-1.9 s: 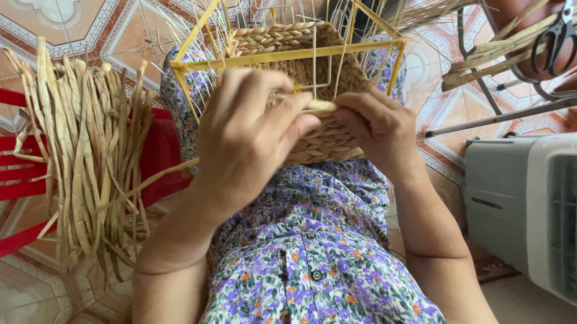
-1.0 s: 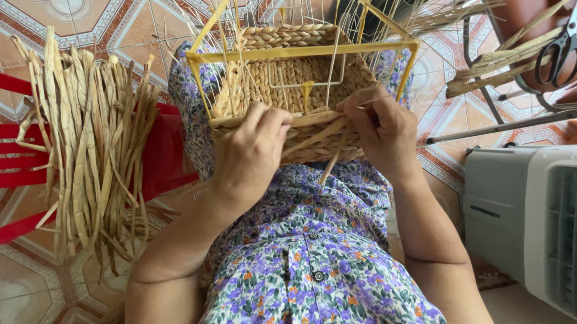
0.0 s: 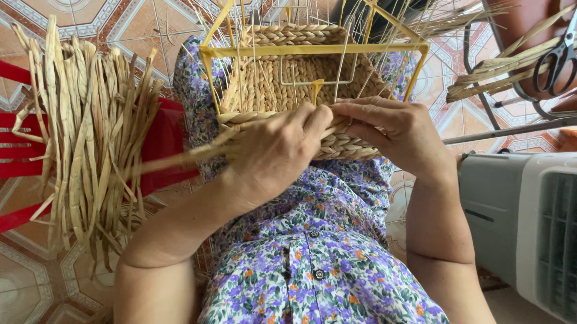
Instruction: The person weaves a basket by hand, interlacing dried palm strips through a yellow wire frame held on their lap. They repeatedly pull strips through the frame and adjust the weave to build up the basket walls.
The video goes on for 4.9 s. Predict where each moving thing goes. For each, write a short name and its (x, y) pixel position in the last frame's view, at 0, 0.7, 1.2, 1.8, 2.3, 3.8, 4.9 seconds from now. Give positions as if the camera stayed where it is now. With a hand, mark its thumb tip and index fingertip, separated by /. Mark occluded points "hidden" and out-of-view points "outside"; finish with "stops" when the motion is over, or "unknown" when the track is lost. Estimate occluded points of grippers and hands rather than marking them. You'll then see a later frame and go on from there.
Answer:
pale dried palm strip: hidden hidden hidden (198, 79) (256, 102) (302, 147) (293, 163)
left hand: (319, 120)/(318, 118) (346, 113)/(335, 114) (350, 124)/(342, 117) (312, 124)/(306, 104) (291, 125)/(275, 115) (307, 102)/(297, 108) (257, 147)/(239, 137)
right hand: (346, 128)/(340, 104) (360, 99)/(361, 93) (363, 100)/(361, 91) (347, 97)/(355, 99) (326, 111)/(326, 98) (353, 122)/(352, 103) (389, 116)/(386, 109)

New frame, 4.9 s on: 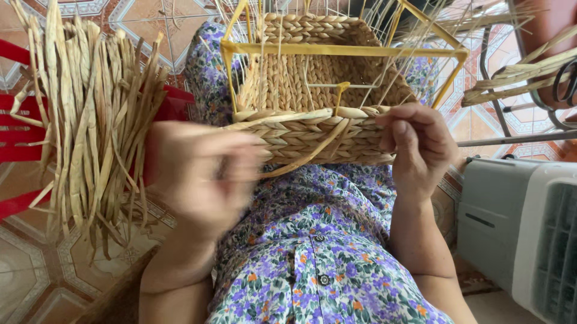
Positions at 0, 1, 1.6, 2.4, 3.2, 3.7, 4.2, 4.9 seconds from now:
woven basket with yellow wire frame: (329, 83) (325, 86) (323, 86) (294, 94) (297, 91) (295, 91) (292, 98) (315, 97)
pale dried palm strip: (302, 162) (316, 50) (222, 99) (178, 96) (180, 95) (181, 94) (164, 97) (175, 107)
orange-tan dried palm strip: hidden hidden hidden hidden hidden (40, 99) (107, 117) (269, 158)
left hand: (273, 146)/(253, 134) (316, 115)/(311, 105) (305, 124)/(290, 104) (82, 107)/(75, 106) (100, 112)/(95, 116) (27, 78)/(33, 77) outside (259, 175)/(250, 155)
right hand: (405, 120)/(402, 112) (342, 109)/(347, 103) (330, 114)/(325, 102) (389, 115)/(391, 114) (373, 118)/(375, 126) (375, 121)/(374, 124) (369, 124)/(371, 123) (333, 169)/(339, 144)

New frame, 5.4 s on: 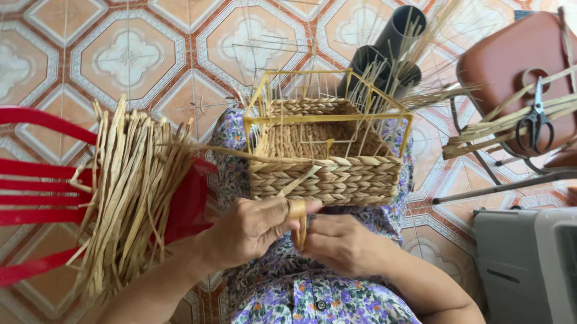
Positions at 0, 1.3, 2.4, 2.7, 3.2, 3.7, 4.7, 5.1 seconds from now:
woven basket with yellow wire frame: (325, 144) (325, 144) (313, 155) (315, 154) (314, 156) (317, 154) (314, 158) (315, 159)
pale dried palm strip: (230, 152) (230, 152) (210, 172) (212, 156) (207, 166) (210, 170) (199, 207) (211, 212)
orange-tan dried palm strip: (298, 216) (180, 202) (209, 201) (205, 201) (194, 206) (197, 218) (192, 239) (174, 176)
left hand: (295, 226)/(311, 207) (252, 209)/(259, 191) (312, 186)/(307, 173) (321, 184)/(305, 176) (287, 188)/(291, 181) (307, 174)/(301, 170) (272, 190)/(275, 183) (286, 179)/(289, 176)
right hand: (313, 247)/(307, 244) (330, 216)/(326, 201) (330, 195)/(332, 188) (321, 171)/(325, 169) (312, 190)/(312, 176) (316, 172)/(321, 169) (290, 195)/(286, 176) (298, 175)/(298, 167)

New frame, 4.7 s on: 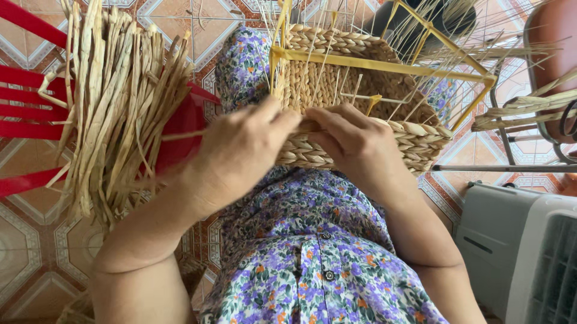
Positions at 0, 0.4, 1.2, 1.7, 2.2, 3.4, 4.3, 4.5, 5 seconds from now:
pale dried palm strip: (194, 135) (208, 143) (264, 150) (172, 154) (233, 43) (278, 115) (251, 142) (250, 139) (248, 132)
orange-tan dried palm strip: (185, 173) (161, 89) (227, 125) (280, 119) hidden hidden (193, 33) (254, 18) outside
left hand: (286, 126)/(289, 118) (305, 115)/(309, 112) (252, 131)/(234, 133) (284, 128)/(274, 117) (293, 101)/(303, 83) (263, 129)/(277, 108) (261, 91)/(263, 84) (271, 86)/(265, 77) (259, 74)/(276, 58)
right hand: (311, 137)/(311, 113) (324, 113)/(327, 103) (318, 106)/(327, 105) (300, 143)/(305, 111) (310, 107)/(314, 95) (300, 125)/(299, 103) (295, 122)/(286, 91) (292, 126)/(283, 101) (280, 126)/(275, 84)

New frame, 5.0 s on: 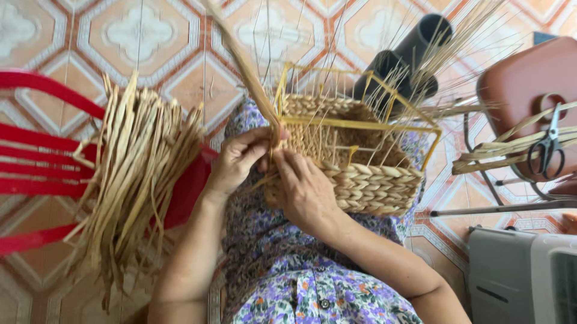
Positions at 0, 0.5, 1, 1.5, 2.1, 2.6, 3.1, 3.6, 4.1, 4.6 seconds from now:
woven basket with yellow wire frame: (347, 151) (341, 147) (339, 148) (334, 152) (328, 154) (335, 156) (361, 141) (325, 145) (317, 146) (307, 147)
pale dried palm strip: (257, 185) (260, 181) (248, 192) (245, 200) (263, 182) (269, 167) (336, 147) (391, 132) (371, 157) (411, 130)
orange-tan dried palm strip: (245, 67) (311, 110) (227, 134) (170, 154) (182, 154) (183, 146) (269, 157) (355, 225) (337, 225) (342, 217)
left hand: (267, 141)/(279, 129) (244, 136)/(249, 133) (212, 133)/(217, 134) (139, 143)/(162, 144) (278, 186)/(273, 167) (277, 167)/(272, 162) (255, 122)/(263, 116) (240, 136)/(224, 119) (251, 140)/(232, 120) (385, 157)/(391, 151)
right hand: (283, 180)/(279, 147) (301, 177)/(291, 164) (374, 178)/(365, 170) (369, 184)/(365, 177) (286, 162)/(282, 156) (289, 163)/(283, 159) (350, 130)/(355, 124) (435, 153)/(440, 154) (404, 159)/(402, 151) (405, 155)/(406, 152)

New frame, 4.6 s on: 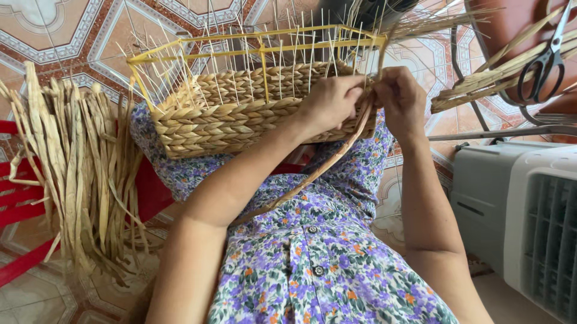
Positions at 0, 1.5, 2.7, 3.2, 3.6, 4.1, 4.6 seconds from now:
pale dried palm strip: (383, 50) (341, 123) (324, 96) hidden hidden hidden hidden
orange-tan dried palm strip: (316, 176) (305, 196) (310, 186) (323, 176) (323, 175) (323, 176) (334, 106)
yellowish dried palm strip: hidden (64, 165) (228, 155) (256, 144) (258, 141) (259, 144) (229, 132)
left hand: (357, 90)/(364, 81) (80, 158)/(66, 157) (324, 162)/(331, 129) (369, 95)/(366, 91) (361, 103)/(358, 93) (361, 106)/(354, 98) (323, 116)/(329, 109)
right hand: (380, 83)/(382, 79) (385, 100)/(388, 101) (344, 150)/(344, 145) (373, 94)/(376, 91) (376, 111)/(381, 108) (371, 93)/(377, 96) (356, 110)/(356, 94)

